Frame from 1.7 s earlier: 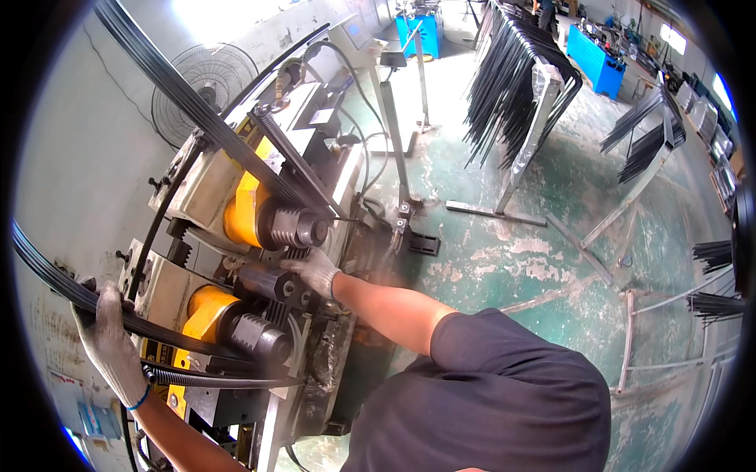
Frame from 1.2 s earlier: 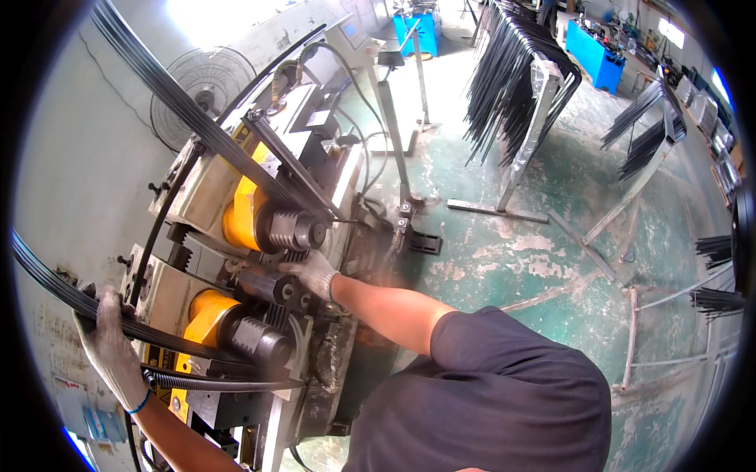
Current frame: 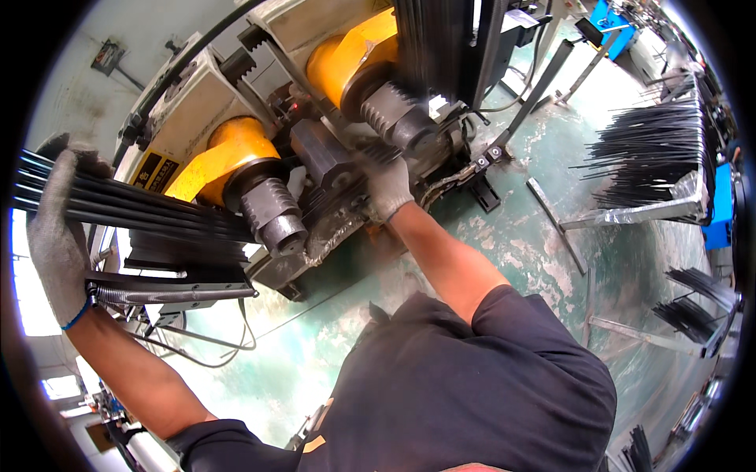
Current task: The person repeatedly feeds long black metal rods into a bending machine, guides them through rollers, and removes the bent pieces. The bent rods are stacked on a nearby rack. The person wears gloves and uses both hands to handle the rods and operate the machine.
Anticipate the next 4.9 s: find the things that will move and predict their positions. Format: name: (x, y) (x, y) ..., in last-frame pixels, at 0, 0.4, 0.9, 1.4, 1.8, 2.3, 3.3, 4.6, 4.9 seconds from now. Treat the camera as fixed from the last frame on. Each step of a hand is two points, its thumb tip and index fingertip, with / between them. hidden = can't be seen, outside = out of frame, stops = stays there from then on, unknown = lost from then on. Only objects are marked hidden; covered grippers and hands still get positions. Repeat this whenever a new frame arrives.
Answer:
bundle of black metal rods: (343, 179) (344, 189) (411, 246) (631, 367) (686, 388) (707, 366) hidden hidden hidden
left hand: (67, 160)/(82, 152) (66, 161)/(87, 154) (78, 319)/(58, 275) (435, 355)/(442, 339) (579, 344)/(583, 335) (632, 336)/(628, 325) outside/(435, 469) outside outside
right hand: (358, 157)/(360, 153) (359, 153)/(361, 151) (413, 203)/(413, 196) (647, 341)/(641, 340) (698, 366)/(697, 370) (715, 351)/(716, 352) outside/(415, 463) outside outside

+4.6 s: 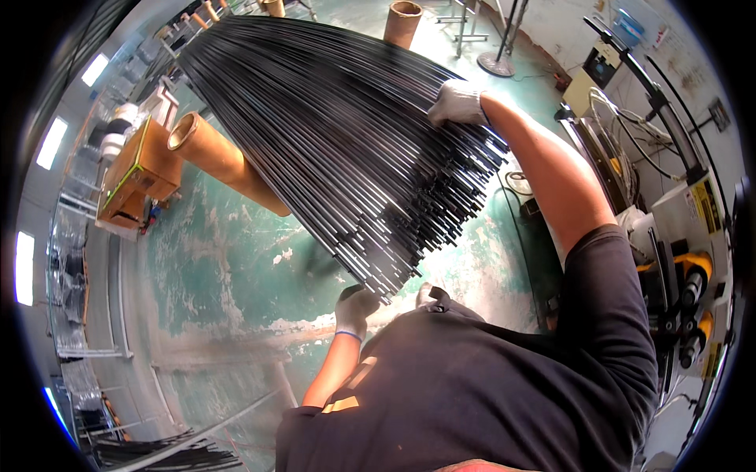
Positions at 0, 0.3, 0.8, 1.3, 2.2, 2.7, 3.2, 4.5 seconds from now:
bundle of black metal rods: (343, 65) (380, 93) (422, 190) (524, 347) (655, 311) (665, 295) stops
left hand: (364, 290)/(364, 284) (370, 307)/(370, 300) (460, 312)/(473, 304) (551, 286)/(556, 276) (644, 174)/(647, 177) (637, 153)/(638, 167) (639, 177)/(640, 187) (646, 190)/(647, 196)
right hand: (436, 120)/(445, 120) (481, 155)/(497, 164) (578, 420)/(586, 424) (586, 461)/(586, 467) (656, 396)/(654, 392) (674, 348)/(667, 351) (674, 343)/(667, 338) (667, 351)/(661, 345)

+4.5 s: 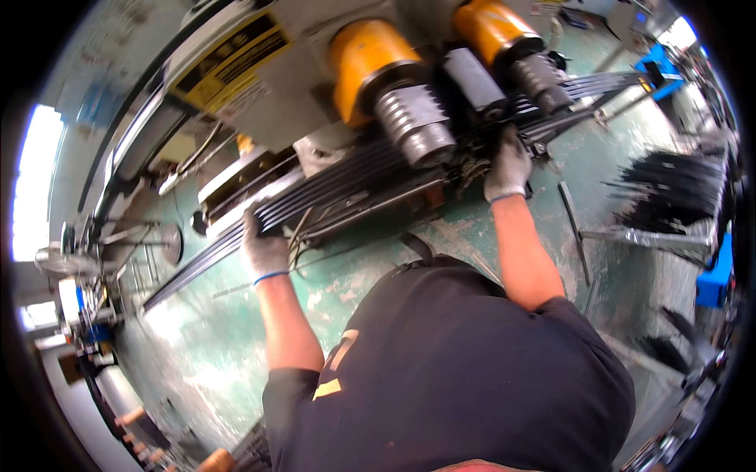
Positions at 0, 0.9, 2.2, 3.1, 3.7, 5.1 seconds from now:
bundle of black metal rods: (408, 151) (355, 165) (321, 187) (390, 148) (390, 148) (462, 131)
left hand: (246, 214)/(254, 201) (243, 219)/(262, 198) (145, 318)/(155, 300) (290, 242)/(290, 233) (255, 275)/(264, 270) unknown
right hand: (512, 125)/(497, 125) (481, 184)/(480, 183) (425, 242)/(430, 247) (477, 226)/(483, 231) (479, 221)/(483, 226) (485, 79)/(481, 75)

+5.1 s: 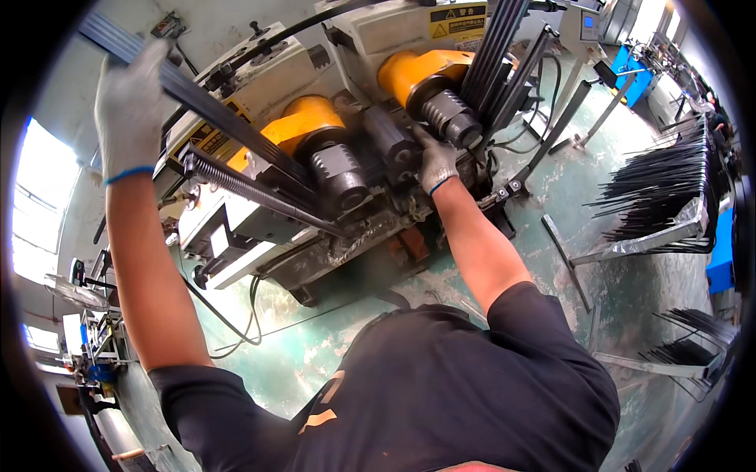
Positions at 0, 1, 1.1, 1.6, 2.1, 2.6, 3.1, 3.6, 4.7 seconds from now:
bundle of black metal rods: (396, 177) (401, 182) (402, 179) (402, 179) (398, 182) (393, 183) (391, 183) (422, 195) (690, 402)
left hand: (158, 61)/(163, 52) (232, 8)/(219, 20) (230, 12)/(215, 18) outside (215, 44)/(214, 49) (198, 55)/(202, 56) (190, 65)/(197, 70) (145, 133)/(167, 97) (628, 377)/(625, 368)
right hand: (416, 127)/(417, 125) (419, 130)/(419, 126) (418, 131)/(419, 126) (418, 131)/(420, 126) (416, 145)/(416, 141) (411, 149)/(411, 144) (410, 146)/(413, 140) (441, 162)/(436, 159) (705, 383)/(705, 387)

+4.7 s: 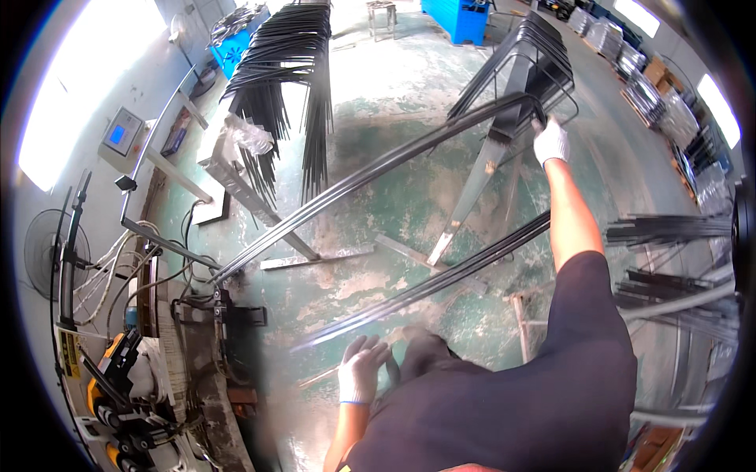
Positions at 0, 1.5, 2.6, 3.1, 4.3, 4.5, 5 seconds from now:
left hand: (366, 353)/(366, 336) outside outside outside unknown

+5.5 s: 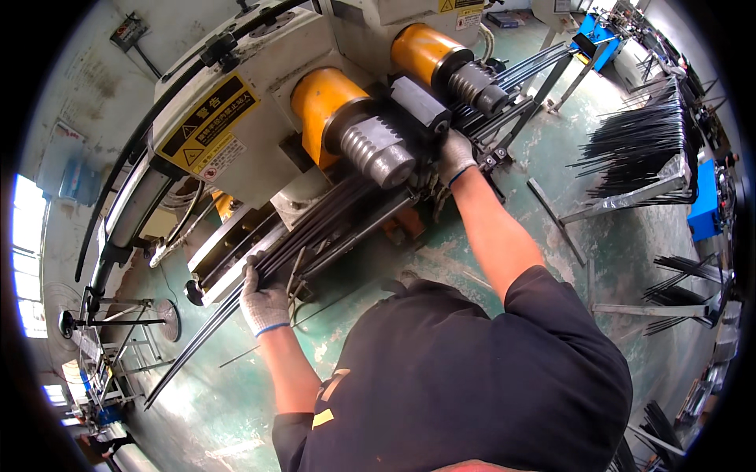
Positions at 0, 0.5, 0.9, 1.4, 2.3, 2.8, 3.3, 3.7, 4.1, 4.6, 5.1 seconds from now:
bundle of black metal rods: (384, 177) (385, 181) (378, 180) (373, 190) (301, 240) (283, 252) (301, 239) (339, 217) (400, 212) stops
left hand: (247, 268)/(249, 258) (218, 291)/(220, 280) (234, 275)/(246, 258) (248, 267)/(256, 254) (153, 382)/(157, 374) (156, 373)/(154, 368) (157, 370)/(154, 363) (155, 380)/(154, 366) (193, 371)/(199, 354) (267, 302)/(276, 293) (276, 298)/(278, 284)
right hand: (432, 126)/(423, 126) (431, 135)/(427, 134) (460, 127)/(449, 131) (467, 179)/(462, 172) (436, 281)/(436, 287) (420, 275)/(422, 279) (419, 287)/(421, 289) (408, 286)/(413, 291) (416, 257)/(421, 257) (442, 228)/(446, 227) (463, 262)/(465, 268)

